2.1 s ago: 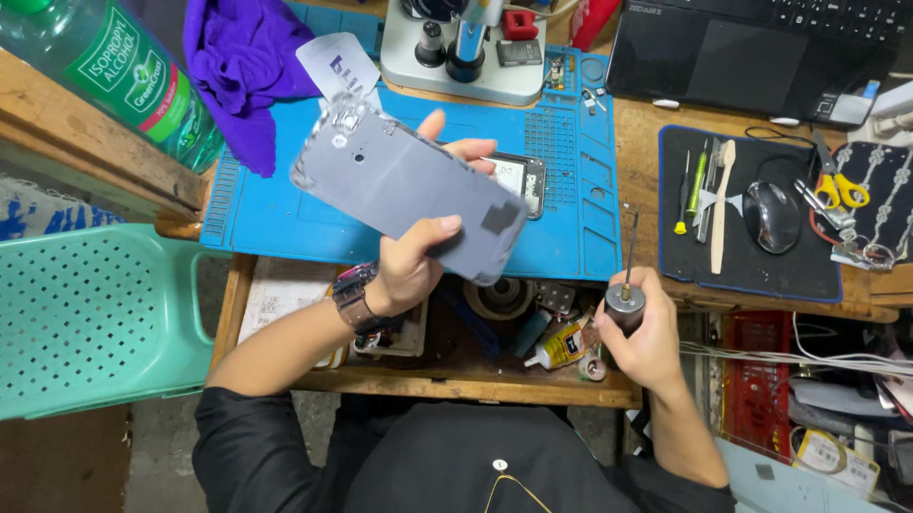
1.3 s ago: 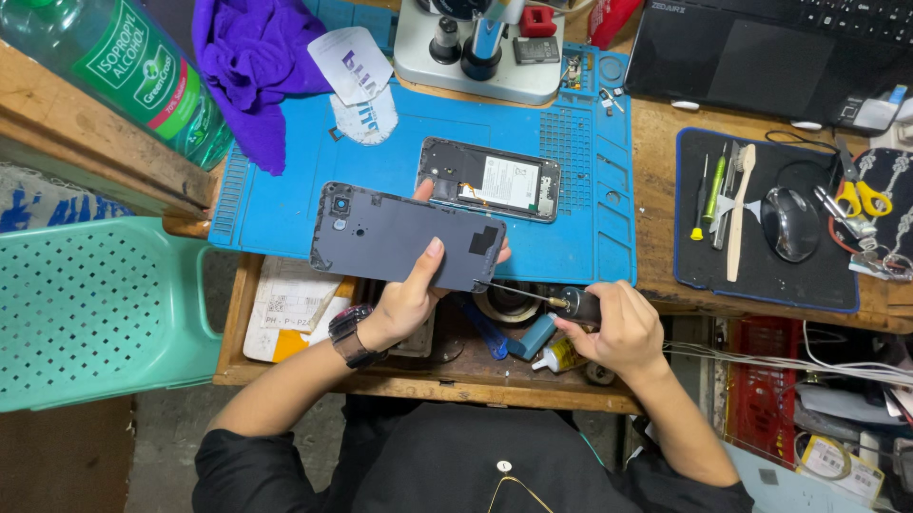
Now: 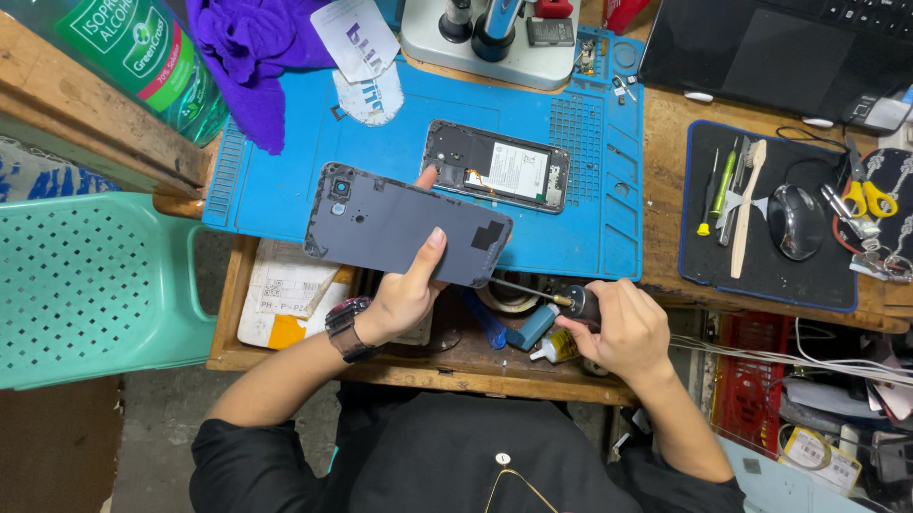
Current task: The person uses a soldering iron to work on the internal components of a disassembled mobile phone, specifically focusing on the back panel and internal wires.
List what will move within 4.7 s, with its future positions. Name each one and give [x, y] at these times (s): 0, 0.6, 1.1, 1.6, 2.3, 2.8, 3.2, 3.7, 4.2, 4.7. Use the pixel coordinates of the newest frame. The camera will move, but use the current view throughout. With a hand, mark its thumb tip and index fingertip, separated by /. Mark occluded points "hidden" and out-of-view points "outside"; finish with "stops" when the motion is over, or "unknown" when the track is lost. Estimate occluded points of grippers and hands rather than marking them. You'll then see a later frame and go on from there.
dark gray phone back panel: [408, 225] [406, 226] [409, 227] [413, 229] [400, 174] [419, 167] stops
black handheld tool with thin metal tip: [582, 304] [582, 301] [581, 304] [581, 299] [605, 297] [603, 331] [621, 341] [622, 306] [622, 328] [614, 342]
left hand: [439, 231]/[430, 174] [442, 233]/[431, 174] [444, 233]/[431, 173] [450, 234]/[443, 172] [405, 193]/[351, 126] [504, 325]/[520, 308] [473, 341]/[483, 324] [515, 299]/[546, 282] [520, 308]/[526, 300] [507, 319]/[514, 305]
right hand: [554, 316]/[594, 291] [559, 310]/[595, 289] [557, 312]/[594, 292] [564, 305]/[596, 286] [578, 304]/[613, 282] [574, 344]/[611, 309] [611, 352]/[650, 319] [601, 316]/[636, 287] [598, 345]/[637, 308] [585, 357]/[626, 318]

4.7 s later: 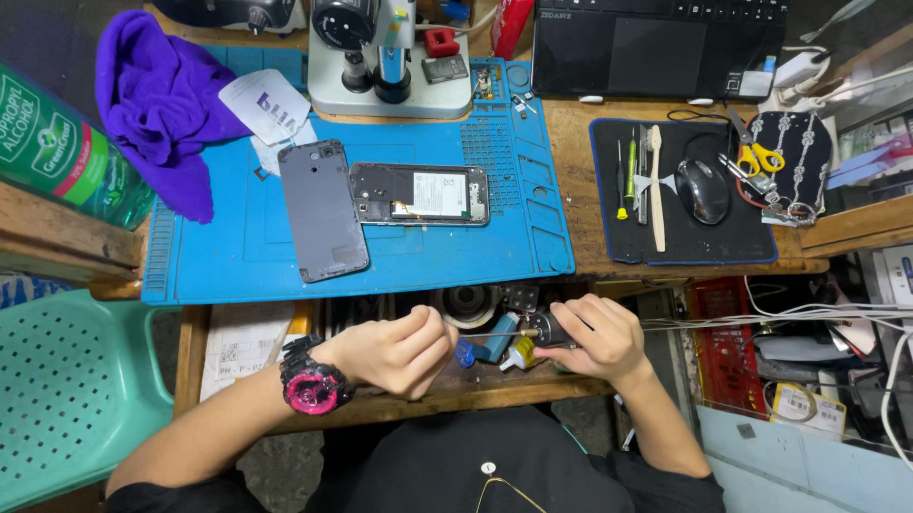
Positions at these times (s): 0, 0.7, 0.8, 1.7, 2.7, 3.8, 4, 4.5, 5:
black handheld tool with thin metal tip: [551, 329] [512, 313] [501, 311] [447, 339] [450, 347] [450, 357] [451, 357] [453, 357] [445, 355]
metal tweezers: [643, 178] [643, 178] [643, 178] [651, 218] [527, 267] [525, 263] [530, 268] [534, 264] [529, 255]
left hand: [438, 331]/[440, 316] [525, 347]/[532, 281] [512, 332]/[518, 292] [456, 351]/[455, 346] [458, 352]/[456, 361] [456, 363]/[459, 369] [457, 362]/[459, 368] [455, 361]/[460, 372] [449, 360]/[455, 367]
right hand: [529, 350]/[555, 305] [529, 312]/[517, 273] [587, 267]/[567, 270] [676, 248]/[683, 246] [545, 281]/[554, 268] [543, 278]/[551, 264] stops

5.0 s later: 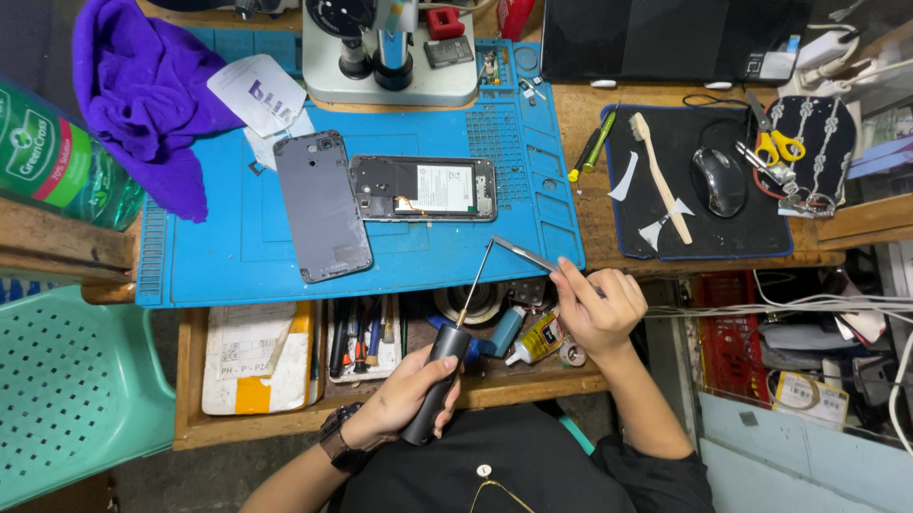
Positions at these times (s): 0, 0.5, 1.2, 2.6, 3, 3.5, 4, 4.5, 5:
black handheld tool with thin metal tip: [447, 353] [447, 355] [429, 335] [431, 329] [422, 320] [415, 315] [438, 304] [467, 314] [459, 305]
metal tweezers: [536, 259] [529, 265] [641, 209] stops
left hand: [450, 359]/[456, 365] [453, 363]/[457, 365] [433, 361]/[409, 337] [411, 352]/[408, 309] [389, 333]/[395, 302] [375, 314]/[391, 298] [418, 334]/[457, 279] [491, 311]/[498, 313] [471, 308]/[475, 302]
right hand: [554, 274]/[562, 262] [546, 274]/[554, 263] [575, 233]/[580, 220] [563, 297]/[567, 292] [575, 270]/[572, 257] [557, 291]/[553, 277] [559, 285]/[555, 276] [568, 295]/[568, 290] [556, 292]/[542, 270]

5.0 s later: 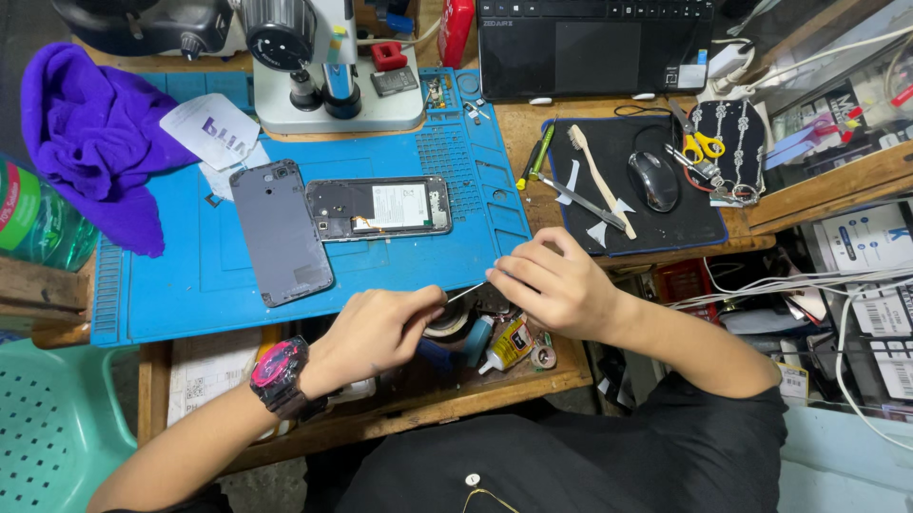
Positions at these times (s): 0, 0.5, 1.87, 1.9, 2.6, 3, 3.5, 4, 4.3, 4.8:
black handheld tool with thin metal tip: [424, 312] [413, 306] [424, 318] [423, 321] [429, 309] [427, 316] [433, 333] [438, 340] [444, 344] [451, 332]
left hand: [435, 314]/[439, 308] [409, 319]/[427, 295] [434, 319]/[446, 306] [435, 316]/[447, 305] [447, 293]/[452, 295] [450, 295]/[454, 293] [459, 302]/[466, 313] [461, 310]/[474, 320] [469, 314]/[484, 319] [468, 298]/[475, 304]
right hand: [512, 287]/[495, 267] [501, 287]/[502, 278] [489, 286]/[487, 290] [484, 285]/[483, 289] [491, 245]/[479, 242] [492, 248]/[483, 249] [495, 261]/[488, 267] [498, 270]/[486, 278] [501, 271]/[491, 279] [470, 288]/[468, 300]

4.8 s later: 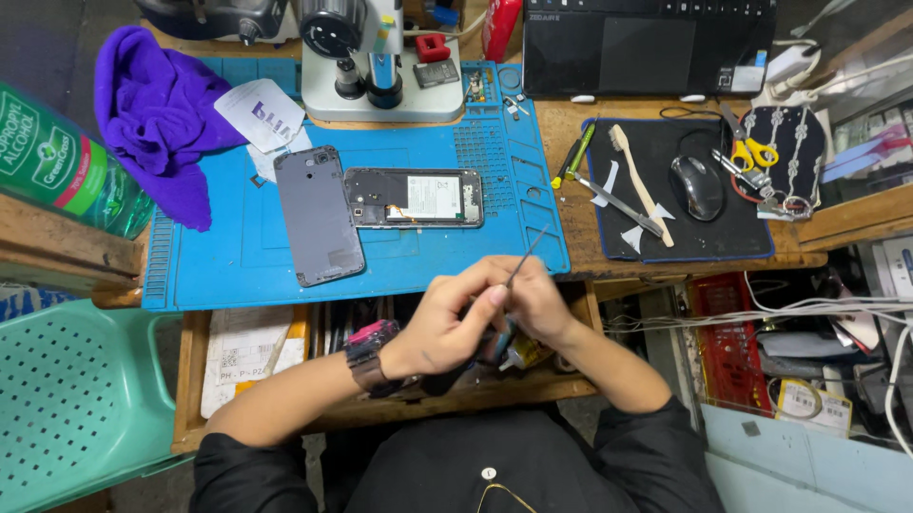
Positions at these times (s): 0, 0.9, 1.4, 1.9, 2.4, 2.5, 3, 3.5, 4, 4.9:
dark gray phone back panel: [318, 215] [318, 215] [299, 193] [343, 160] [351, 171] [346, 170] [338, 170] [352, 168] [349, 165] [357, 161]
black handheld tool with thin metal tip: [478, 325] [539, 282] [530, 285] [489, 304] [499, 299] [500, 298] [506, 293] [518, 282] [514, 288] [521, 284]
left hand: [497, 293]/[505, 299] [387, 224]/[351, 186] [319, 212]/[284, 177] [353, 186]/[394, 135] [350, 210]/[411, 150] [344, 211]/[406, 151] [338, 217]/[404, 159] [351, 199]/[414, 158] [349, 197]/[416, 159] [352, 182]/[423, 164]
right hand: [498, 283]/[496, 295] [551, 255]/[533, 254] [520, 273]/[515, 271] [464, 315]/[480, 301] [474, 304]/[492, 294] unknown

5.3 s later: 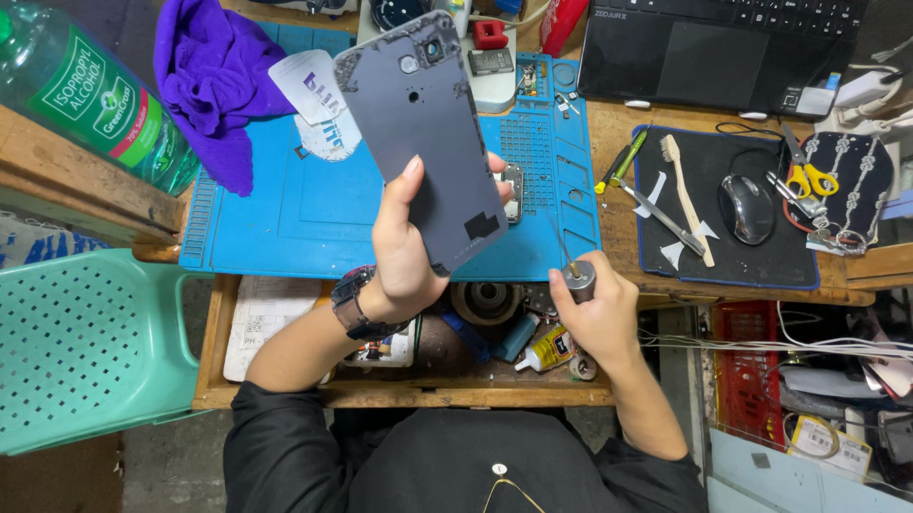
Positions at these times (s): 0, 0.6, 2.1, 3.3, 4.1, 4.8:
dark gray phone back panel: [421, 141] [477, 157] [453, 171] [467, 195] stops
black handheld tool with thin metal tip: [579, 279] [570, 297] [571, 287] [579, 279] [584, 275] [568, 290]
left hand: [409, 158]/[477, 153] [459, 167]/[503, 171] [441, 186]/[459, 185] [453, 205]/[470, 204] stops
right hand: [552, 271]/[573, 270] [549, 291]/[575, 286] [553, 286]/[580, 280] [561, 276]/[588, 275] [567, 272]/[592, 271] [552, 287]/[578, 283]

